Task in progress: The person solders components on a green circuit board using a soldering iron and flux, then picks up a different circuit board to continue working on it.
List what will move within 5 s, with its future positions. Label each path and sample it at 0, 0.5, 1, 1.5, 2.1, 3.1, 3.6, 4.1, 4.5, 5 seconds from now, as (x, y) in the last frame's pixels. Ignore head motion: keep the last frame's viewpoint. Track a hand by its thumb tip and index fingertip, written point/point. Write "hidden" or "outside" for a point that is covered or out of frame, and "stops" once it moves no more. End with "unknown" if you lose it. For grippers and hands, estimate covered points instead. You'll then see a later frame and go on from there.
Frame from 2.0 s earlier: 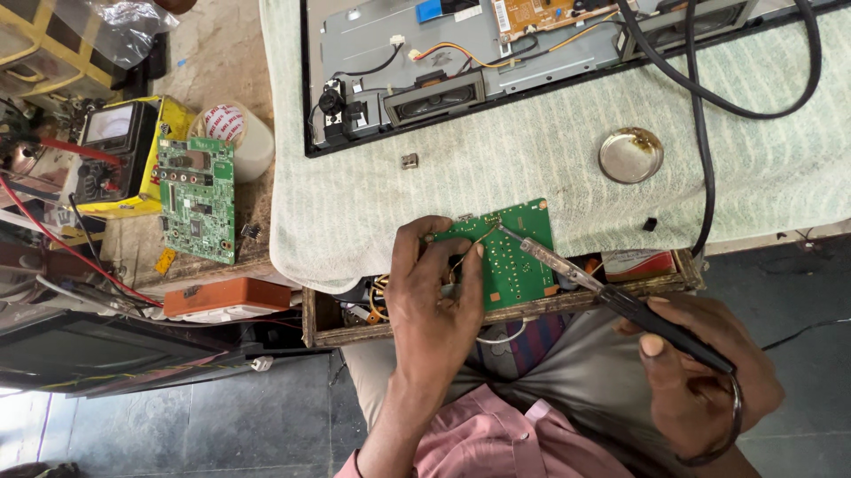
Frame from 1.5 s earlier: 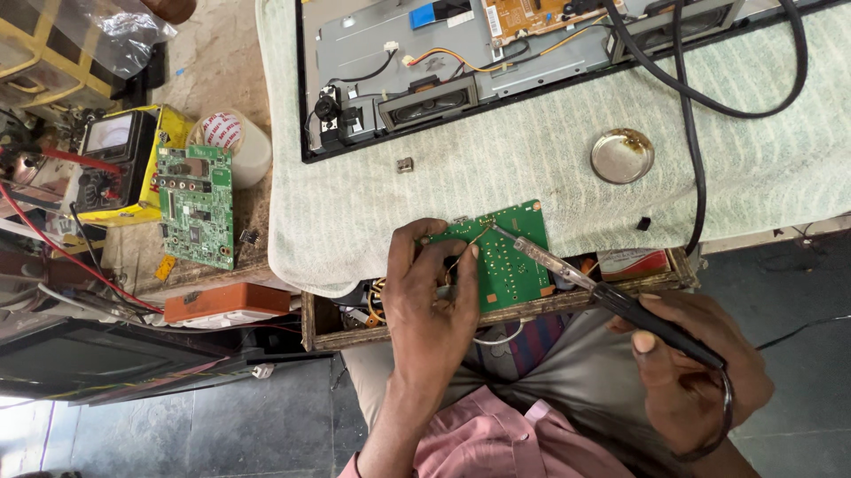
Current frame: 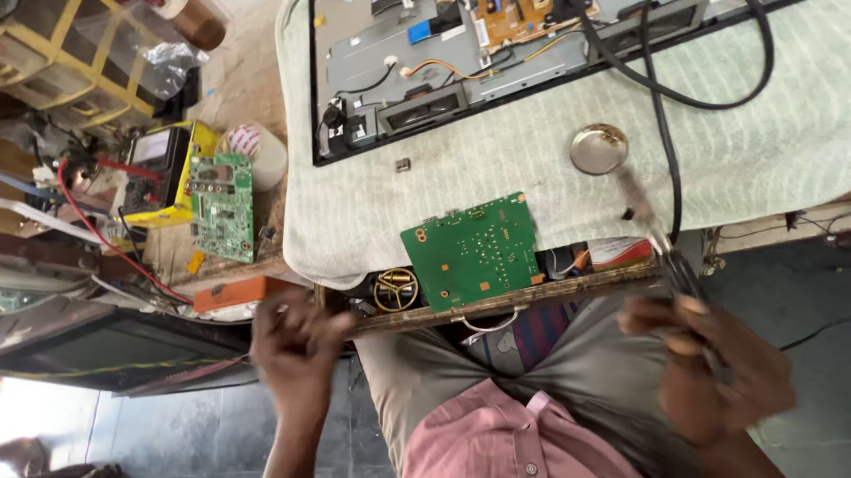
green circuit board with white barcode label: (473, 252) (462, 260) (446, 247) (452, 246) (450, 256) (442, 253) (448, 256) stops
soldering iron with black handle: (672, 263) (522, 170) (589, 215) (553, 233) (554, 248) (544, 244) (563, 247) (562, 270) (655, 243) (782, 183)
thin piece of solder wire: hidden (386, 258) (414, 354) (424, 313) (419, 322) (433, 313) (445, 314) (528, 319) (602, 298) (590, 150)
left hand: (342, 323)/(306, 300) (408, 262)/(381, 219) (400, 315)/(389, 320) (413, 307)/(406, 302) (415, 315)/(406, 307) (432, 312)/(423, 301) (445, 320)/(435, 312) (518, 325)/(512, 314) (581, 299)/(582, 295) (609, 153)/(602, 149)
right hand: (674, 323)/(684, 292) (519, 241)/(516, 204) (555, 276)/(564, 268) (528, 278)/(528, 271) (526, 289)/(526, 281) (518, 286)/(521, 275) (529, 297)/(540, 285) (551, 324)/(564, 308) (643, 293)/(653, 286) (787, 263)/(836, 204)

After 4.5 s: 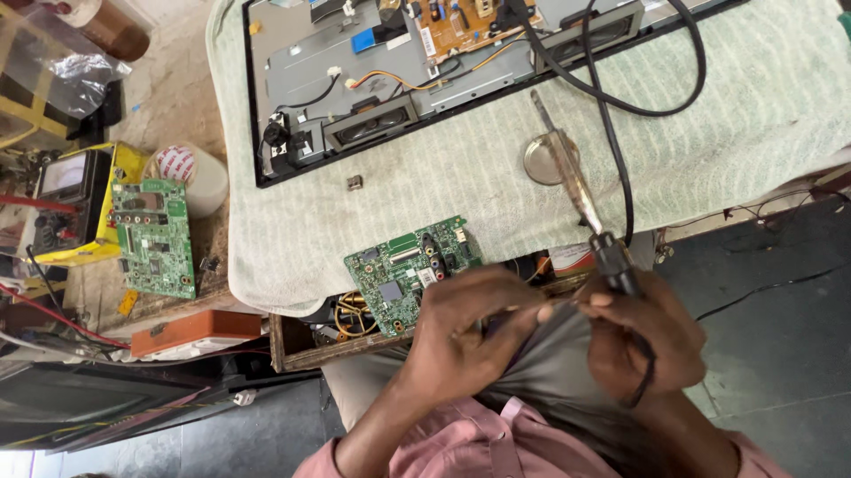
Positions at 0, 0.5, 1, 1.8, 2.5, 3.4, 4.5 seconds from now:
soldering iron with black handle: (602, 243) (710, 181) (687, 216) (670, 208) (644, 331) (546, 380) (541, 372)
thin piece of solder wire: (558, 303) (534, 156) (528, 152) (521, 157) hidden (438, 324) (435, 325)
left hand: (539, 306)/(539, 301) (552, 158)/(545, 154) (540, 154)/(533, 152) (531, 155)/(526, 155) (427, 316)/(420, 312) (435, 333)/(429, 327) (433, 330)/(426, 326)
right hand: (596, 292)/(604, 286) (721, 257)/(757, 197) (730, 268)/(730, 234) (730, 239)/(721, 231) (669, 359)/(670, 340) (572, 403)/(577, 375) (565, 397)/(570, 367)

